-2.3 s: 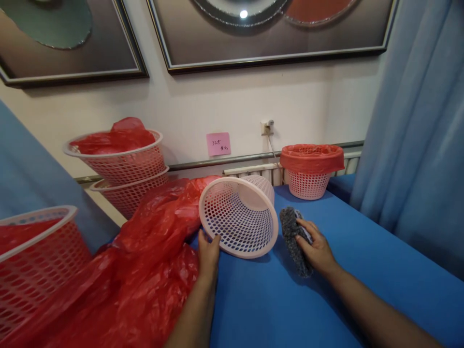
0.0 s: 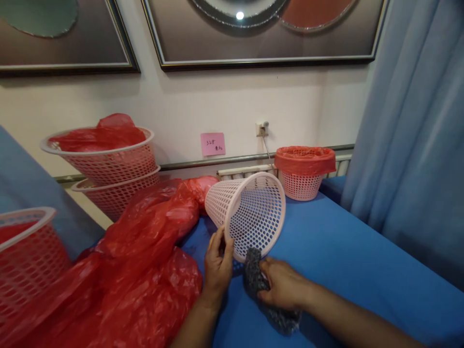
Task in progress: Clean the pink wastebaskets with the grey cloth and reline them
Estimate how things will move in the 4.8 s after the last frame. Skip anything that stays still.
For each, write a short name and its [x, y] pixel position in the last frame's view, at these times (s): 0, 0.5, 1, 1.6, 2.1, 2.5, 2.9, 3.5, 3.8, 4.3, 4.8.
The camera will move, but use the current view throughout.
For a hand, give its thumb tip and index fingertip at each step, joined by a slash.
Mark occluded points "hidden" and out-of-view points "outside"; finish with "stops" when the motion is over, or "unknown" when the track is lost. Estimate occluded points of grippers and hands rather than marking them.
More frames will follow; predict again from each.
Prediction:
grey cloth: [262, 288] [242, 188] [270, 247] [268, 236] [265, 186] [259, 253] [264, 193] [246, 231] [280, 206] [248, 227] hidden
left hand: [231, 240]/[227, 225] [213, 237]/[222, 225] [225, 236]/[221, 224] [227, 236]/[223, 224] [222, 234]/[223, 224] [225, 236]/[224, 223] stops
right hand: [261, 296]/[258, 280] [256, 203]/[240, 187] [280, 250]/[277, 255] [279, 246]/[268, 238] [271, 190]/[264, 178] [267, 263]/[259, 256] [264, 194]/[260, 183] [238, 218]/[236, 215] [277, 205]/[277, 199] [241, 215]/[240, 211] unknown

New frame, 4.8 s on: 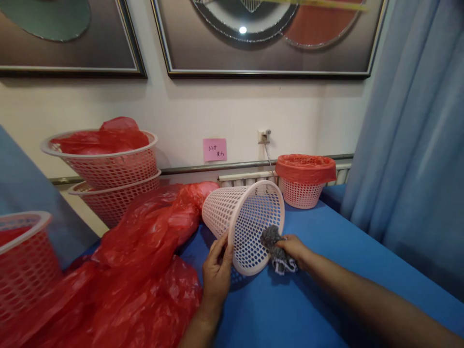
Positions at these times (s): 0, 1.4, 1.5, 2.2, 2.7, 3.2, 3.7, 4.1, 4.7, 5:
grey cloth: hidden [283, 211] [286, 233] [218, 273] [278, 249] [277, 193] [278, 258] [241, 285] [250, 261] [248, 251]
left hand: [233, 245]/[230, 232] [230, 245]/[229, 233] [230, 245]/[229, 233] [201, 242]/[223, 232] [224, 244]/[220, 230] [222, 243]/[221, 231] [218, 243]/[217, 231] [232, 247]/[226, 234] [232, 245]/[227, 232] [227, 243]/[224, 234]

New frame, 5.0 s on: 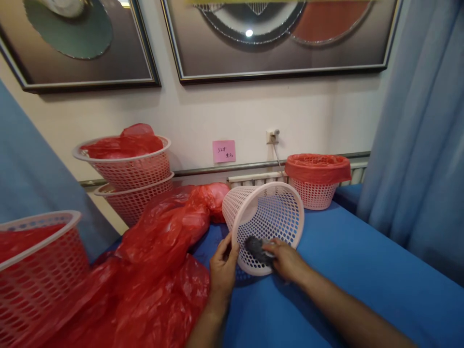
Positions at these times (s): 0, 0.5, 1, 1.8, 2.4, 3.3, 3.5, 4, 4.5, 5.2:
pink mesh wastebasket: [264, 224] [276, 220] [278, 219] [292, 220] [278, 220] [277, 216] [282, 218] [282, 221] [277, 228] [287, 222]
grey cloth: [259, 250] [271, 258] [282, 237] [274, 253] [283, 240] [282, 235] [278, 253] [291, 228] [266, 256] [273, 254]
left hand: [238, 242]/[234, 232] [272, 268]/[269, 261] [258, 252]/[257, 255] [278, 274]/[279, 282] [254, 250]/[253, 261] [272, 266]/[269, 268] [279, 276]/[278, 272] [259, 253]/[260, 258] [239, 248]/[241, 248] [275, 267]/[278, 264]
right hand: [271, 258]/[260, 246] [274, 256]/[265, 240] [292, 247]/[282, 231] [275, 252]/[269, 237] [297, 249]/[285, 242] [294, 249]/[284, 233] [281, 252]/[273, 238] [306, 237]/[294, 229] [280, 266]/[266, 255] [273, 255]/[265, 239]

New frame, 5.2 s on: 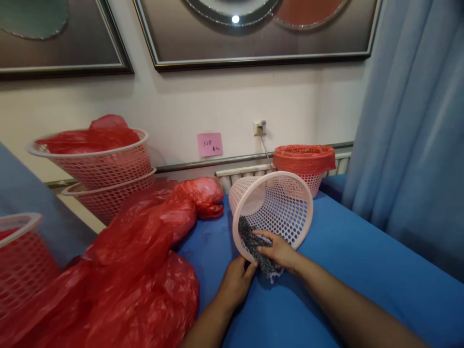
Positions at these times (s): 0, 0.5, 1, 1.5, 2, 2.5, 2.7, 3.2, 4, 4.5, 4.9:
pink mesh wastebasket: [271, 215] [271, 216] [264, 220] [273, 214] [272, 215] [258, 214] [253, 213] [256, 210] [276, 208] [275, 212] [270, 215]
grey cloth: [258, 247] [279, 218] [269, 228] [257, 245] [259, 248] [271, 228] [260, 259] [260, 251] [271, 239] [261, 244] [261, 249]
left hand: [258, 260]/[262, 256] [246, 250]/[246, 250] [228, 244]/[228, 240] [264, 268]/[264, 273] [254, 254]/[257, 253] [242, 250]/[244, 254] [237, 249]/[230, 238] [251, 249]/[247, 246] [268, 277]/[266, 263] [257, 259]/[252, 267] [257, 254]/[254, 249]
right hand: [258, 248]/[250, 232] [287, 231]/[276, 221] [282, 239]/[271, 234] [263, 248]/[253, 232] [263, 250]/[253, 235] [278, 240]/[267, 228] [254, 257]/[246, 239] [256, 250]/[250, 234] [276, 241]/[266, 228] [266, 249]/[255, 232] [268, 252]/[254, 237]

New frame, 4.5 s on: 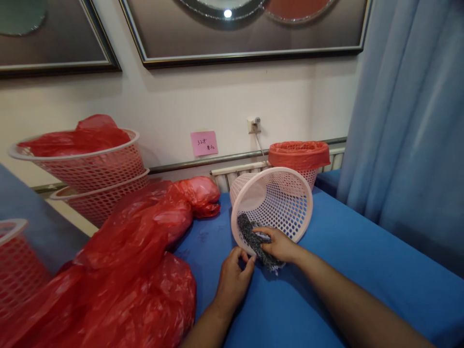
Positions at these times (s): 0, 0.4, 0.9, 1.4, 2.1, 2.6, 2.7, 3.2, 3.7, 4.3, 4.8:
pink mesh wastebasket: [270, 210] [266, 213] [250, 209] [254, 212] [267, 221] [255, 211] [254, 212] [253, 216] [250, 216] stops
grey cloth: [257, 243] [258, 247] [271, 204] [265, 223] [286, 196] [255, 256] [260, 258] [272, 225] [275, 185] [256, 230] [274, 171]
left hand: [254, 257]/[248, 266] [253, 253]/[250, 248] [241, 251]/[238, 250] [250, 257]/[251, 262] [240, 256]/[242, 264] [242, 254]/[242, 260] [240, 252]/[241, 258] [237, 253]/[238, 259] [237, 252]/[238, 260] [237, 255]/[238, 258] [235, 251]/[236, 261]
right hand: [263, 247]/[251, 231] [265, 250]/[251, 235] [285, 220]/[274, 209] [276, 229]/[265, 226] [301, 208]/[294, 194] [257, 260]/[242, 249] [269, 257]/[254, 252] [281, 234]/[270, 221] [281, 189]/[278, 177] [265, 255]/[256, 233] [282, 183]/[275, 172]

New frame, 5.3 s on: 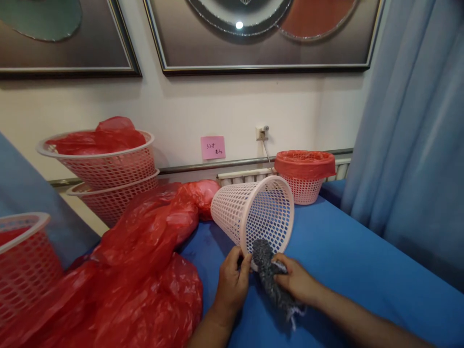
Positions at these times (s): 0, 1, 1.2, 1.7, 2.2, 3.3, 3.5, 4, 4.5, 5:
grey cloth: [272, 276] [283, 239] [291, 208] [265, 268] [282, 212] [269, 274] [267, 232] [273, 259] [230, 209] [299, 228]
left hand: [250, 254]/[250, 265] [249, 249]/[242, 256] [247, 250]/[242, 256] [243, 249]/[243, 256] [243, 249]/[243, 259] [241, 250]/[242, 257] [242, 250]/[243, 259] stops
right hand: [272, 284]/[268, 276] [293, 242]/[291, 249] [303, 219]/[294, 215] [265, 259]/[252, 247] [289, 226]/[281, 218] [268, 268]/[259, 258] [266, 224]/[260, 213] [281, 252]/[272, 243] [249, 212]/[236, 210] [294, 222]/[291, 223]

